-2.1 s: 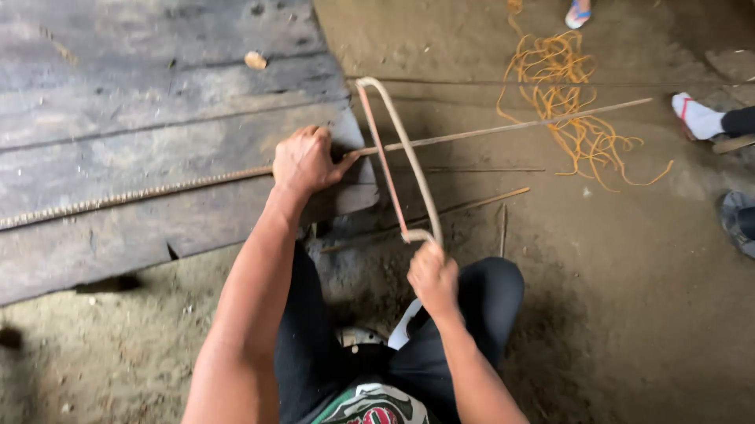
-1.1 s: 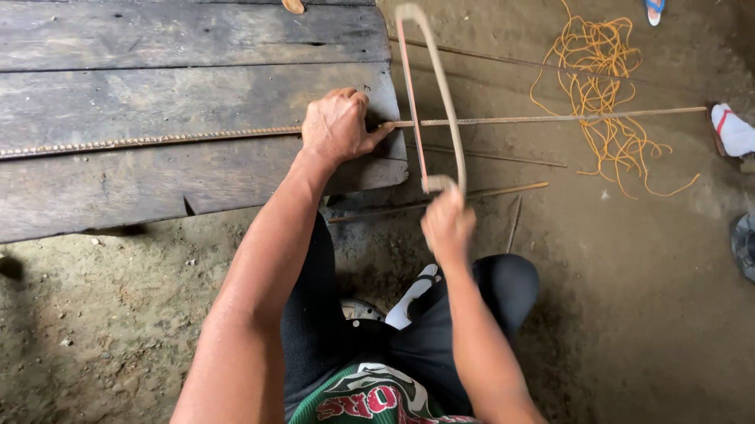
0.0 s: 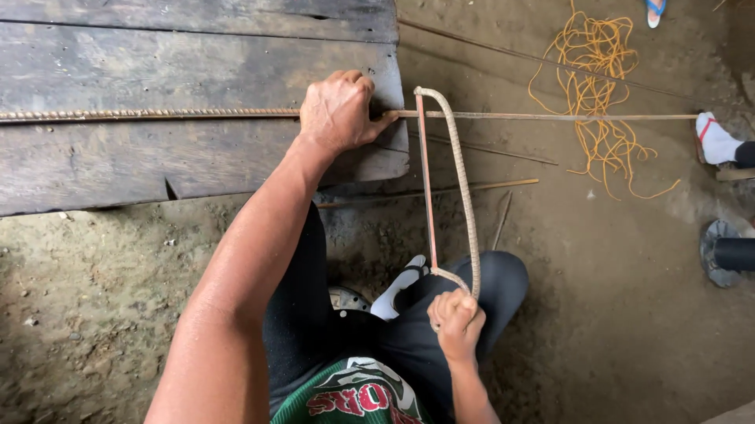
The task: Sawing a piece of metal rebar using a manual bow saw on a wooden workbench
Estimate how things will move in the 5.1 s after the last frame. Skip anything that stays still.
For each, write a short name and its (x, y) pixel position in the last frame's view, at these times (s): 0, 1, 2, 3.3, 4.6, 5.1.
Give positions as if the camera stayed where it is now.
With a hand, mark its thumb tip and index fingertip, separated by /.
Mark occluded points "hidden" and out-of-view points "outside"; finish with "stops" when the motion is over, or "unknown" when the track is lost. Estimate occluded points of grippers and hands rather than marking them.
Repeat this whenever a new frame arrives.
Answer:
bow saw with bent rebar frame: (465, 194) (458, 89) (470, 183) (474, 81) (458, 156) (461, 181)
right hand: (462, 289)/(452, 315) (456, 183)/(447, 198) (468, 278)/(458, 298) (472, 161)/(441, 196) (463, 241)/(455, 258) (463, 280)/(462, 283)

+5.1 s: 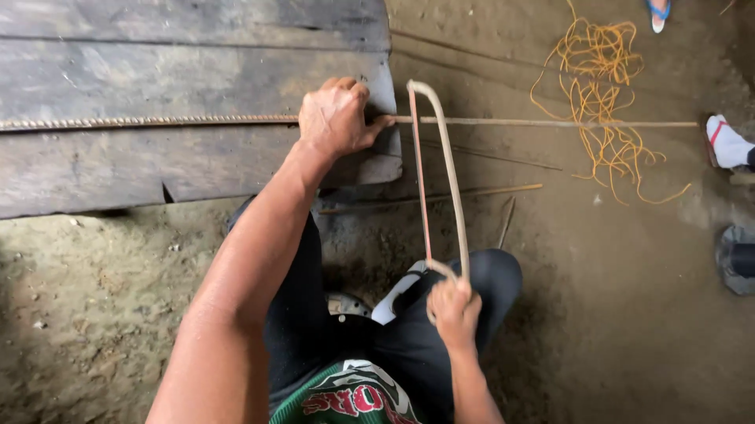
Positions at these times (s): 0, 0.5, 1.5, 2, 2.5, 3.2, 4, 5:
bow saw with bent rebar frame: (454, 188) (448, 109) (446, 124) (437, 126) (433, 122) (444, 104) (450, 88) (465, 189)
left hand: (393, 123)/(358, 110) (379, 129)/(343, 110) (306, 135)/(284, 116) (389, 132)/(364, 72) (348, 92)/(335, 57) (337, 98)/(336, 56) (337, 94)/(335, 52) (337, 92)/(335, 50)
right hand: (456, 288)/(456, 291) (447, 208)/(435, 223) (443, 201)/(425, 232) (429, 214)/(426, 224) (430, 214)/(430, 222) (454, 196)/(444, 195) (460, 166)/(445, 182) (472, 276)/(466, 292)

